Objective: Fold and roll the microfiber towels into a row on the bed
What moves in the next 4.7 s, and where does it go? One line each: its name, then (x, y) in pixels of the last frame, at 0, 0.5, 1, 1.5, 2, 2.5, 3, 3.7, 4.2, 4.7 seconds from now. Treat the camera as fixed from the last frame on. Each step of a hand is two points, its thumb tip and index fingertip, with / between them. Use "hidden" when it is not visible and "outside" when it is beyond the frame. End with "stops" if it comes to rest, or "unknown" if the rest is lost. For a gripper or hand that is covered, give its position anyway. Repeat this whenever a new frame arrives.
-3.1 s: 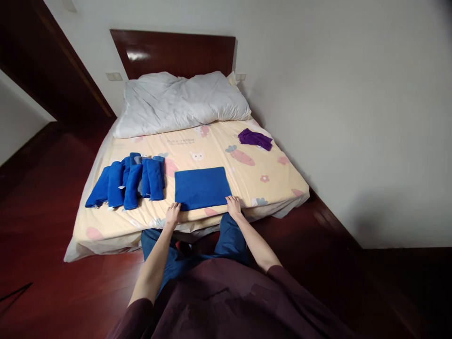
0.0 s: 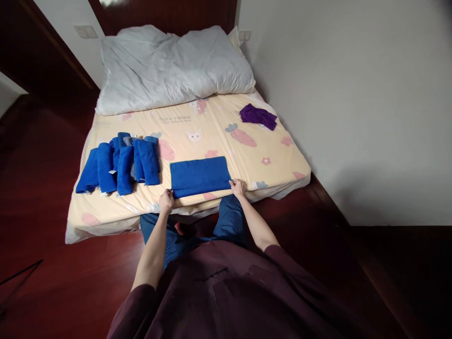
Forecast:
left hand: (172, 191)/(172, 192) (174, 190)/(171, 189) (183, 198)/(186, 192) (178, 197)/(181, 188) (176, 198)/(180, 191) (173, 207)/(180, 197) (170, 204)/(175, 197) (171, 196)/(172, 199) stops
right hand: (230, 181)/(231, 185) (229, 181)/(230, 182) (223, 189)/(219, 184) (227, 188)/(222, 182) (228, 188)/(222, 184) (232, 195)/(225, 190) (232, 192)/(227, 187) (229, 184)/(233, 190) stops

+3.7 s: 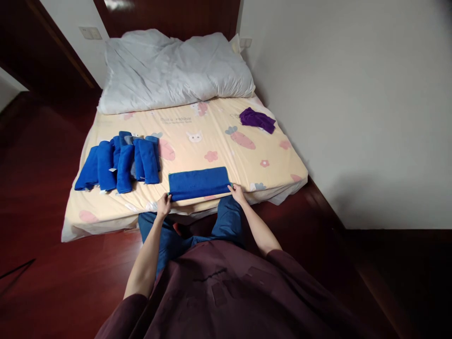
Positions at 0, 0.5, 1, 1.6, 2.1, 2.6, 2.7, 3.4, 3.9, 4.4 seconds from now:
left hand: (171, 195)/(171, 198) (170, 195)/(171, 198) (170, 196)/(170, 198) (170, 195)/(168, 193) (176, 204)/(177, 192) (175, 199)/(176, 190) (175, 198)/(177, 189) (172, 207)/(177, 197) (167, 205)/(171, 198) (169, 199)/(170, 202)
right hand: (228, 185)/(232, 191) (227, 183)/(232, 190) (227, 184)/(232, 190) (226, 182)/(230, 184) (222, 193)/(219, 186) (226, 191)/(220, 184) (225, 189)/(219, 183) (230, 195)/(222, 190) (231, 192)/(226, 188) (228, 186)/(232, 189)

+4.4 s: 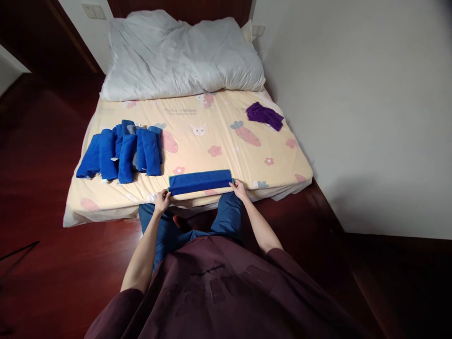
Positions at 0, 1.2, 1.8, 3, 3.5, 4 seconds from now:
left hand: (170, 192)/(170, 195) (171, 189)/(168, 184) (176, 192)/(180, 182) (170, 190)/(170, 187) stops
right hand: (230, 183)/(234, 186) (229, 181)/(231, 174) (225, 185)/(219, 178) (226, 182)/(227, 180) stops

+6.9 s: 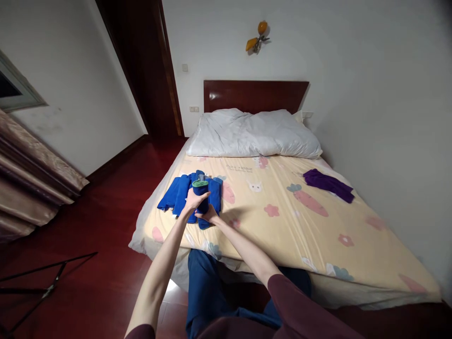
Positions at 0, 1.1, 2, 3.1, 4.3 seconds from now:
purple microfiber towel: (328, 185) (328, 185) (328, 185) (286, 246) (259, 310)
left hand: (210, 192)/(206, 190) (216, 199)/(216, 190) (279, 236)/(284, 231) (280, 239)/(283, 233) outside/(289, 323)

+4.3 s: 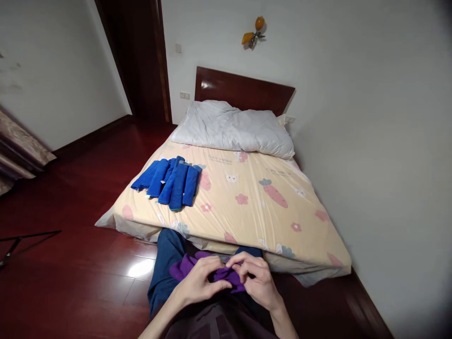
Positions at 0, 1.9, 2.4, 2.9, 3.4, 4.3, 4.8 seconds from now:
purple microfiber towel: (208, 271) (194, 256) (210, 237) (244, 190) (246, 221) (262, 184) (249, 205)
left hand: (230, 286)/(226, 276) (138, 207)/(151, 188) (159, 175)/(159, 177) (179, 156)/(176, 156) (184, 175)/(181, 176) (204, 173)/(208, 171) (202, 210)/(205, 210)

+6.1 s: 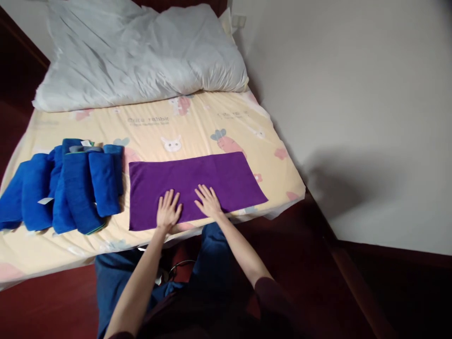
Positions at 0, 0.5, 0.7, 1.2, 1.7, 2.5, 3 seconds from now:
left hand: (179, 205)/(177, 193) (142, 213)/(133, 203) (169, 196)/(165, 183) (183, 177)/(181, 167) (145, 169)/(136, 162) (142, 209)/(135, 196) (144, 242)/(135, 227)
right hand: (198, 200)/(197, 188) (245, 186)/(250, 178) (218, 178)/(220, 168) (191, 174)/(191, 164) (237, 160)/(241, 152) (250, 175)/(253, 167) (239, 188)/(245, 180)

